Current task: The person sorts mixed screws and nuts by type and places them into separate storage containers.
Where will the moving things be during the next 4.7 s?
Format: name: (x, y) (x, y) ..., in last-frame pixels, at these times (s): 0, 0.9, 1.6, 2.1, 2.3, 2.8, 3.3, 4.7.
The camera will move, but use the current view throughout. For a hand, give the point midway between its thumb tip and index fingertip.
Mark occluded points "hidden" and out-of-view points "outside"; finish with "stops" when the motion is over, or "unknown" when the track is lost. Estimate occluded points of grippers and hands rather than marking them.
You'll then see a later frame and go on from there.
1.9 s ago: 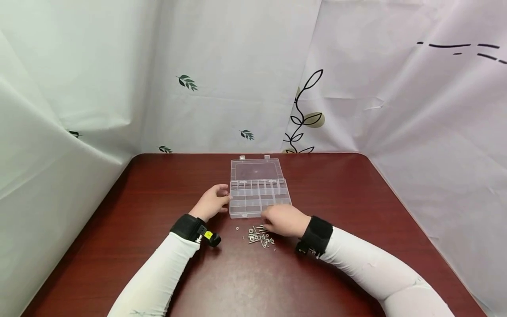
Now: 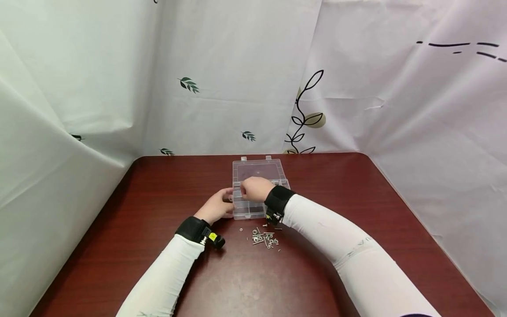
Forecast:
long silver screw: hidden hidden (267, 232) (267, 232) (268, 232) (269, 231) (263, 216) (244, 193)
right hand: (245, 197) (245, 198) (265, 216) (273, 233) (274, 234) (274, 234) (265, 219) (246, 198)

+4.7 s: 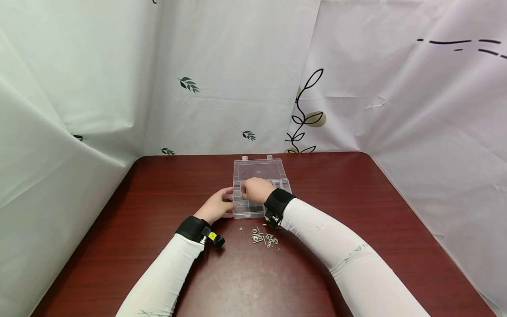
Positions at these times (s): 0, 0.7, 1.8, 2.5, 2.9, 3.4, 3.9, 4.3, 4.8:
long silver screw: hidden (262, 235) (262, 234) (261, 234) (259, 222) (249, 198) (243, 195) stops
right hand: (245, 197) (250, 200) (265, 235) (265, 235) (263, 223) (251, 201) (246, 200) stops

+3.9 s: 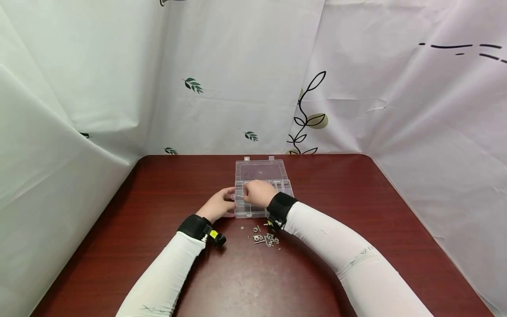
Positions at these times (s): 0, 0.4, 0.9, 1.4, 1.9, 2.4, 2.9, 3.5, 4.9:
long silver screw: (259, 242) (259, 242) (259, 242) (259, 242) (259, 242) (260, 243) (260, 243) (258, 216) (243, 192)
right hand: (247, 199) (247, 199) (247, 198) (251, 206) (262, 238) (266, 244) (267, 245) (259, 220) (246, 194)

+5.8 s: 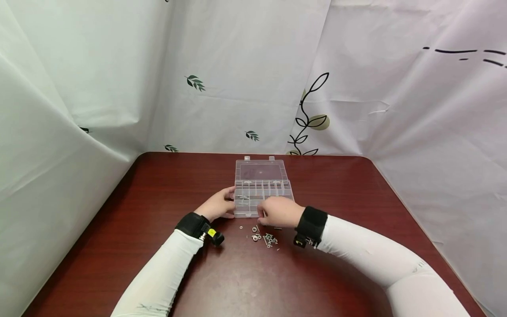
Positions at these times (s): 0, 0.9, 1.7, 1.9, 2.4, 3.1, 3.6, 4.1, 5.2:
long silver screw: (265, 241) (264, 240) (264, 229) (261, 216) (246, 193) (240, 193) (241, 197) (241, 197) hidden
right hand: (263, 223) (269, 244) (268, 233) (265, 221) (249, 197) (242, 197) (245, 197) (256, 206) (284, 230)

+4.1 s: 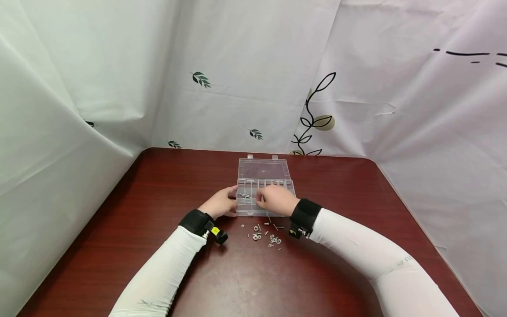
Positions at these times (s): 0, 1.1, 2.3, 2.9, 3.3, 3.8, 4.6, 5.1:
medium silver screw: (280, 227) (280, 227) (269, 212) (249, 203) (247, 203) stops
right hand: (258, 206) (286, 230) (272, 215) (250, 206) (248, 207) (247, 207) (269, 219) (278, 230)

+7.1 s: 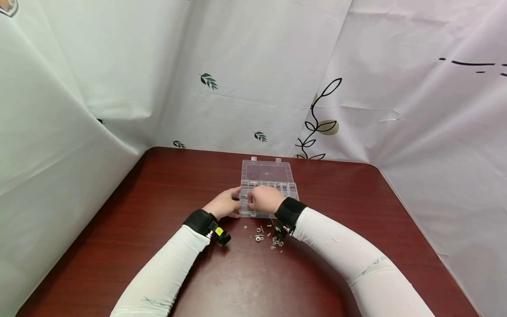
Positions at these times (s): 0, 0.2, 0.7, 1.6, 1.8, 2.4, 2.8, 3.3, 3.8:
right hand: (252, 208) (252, 208) (251, 207) (274, 218) (276, 222) (277, 227) (279, 226) (279, 228) (282, 225)

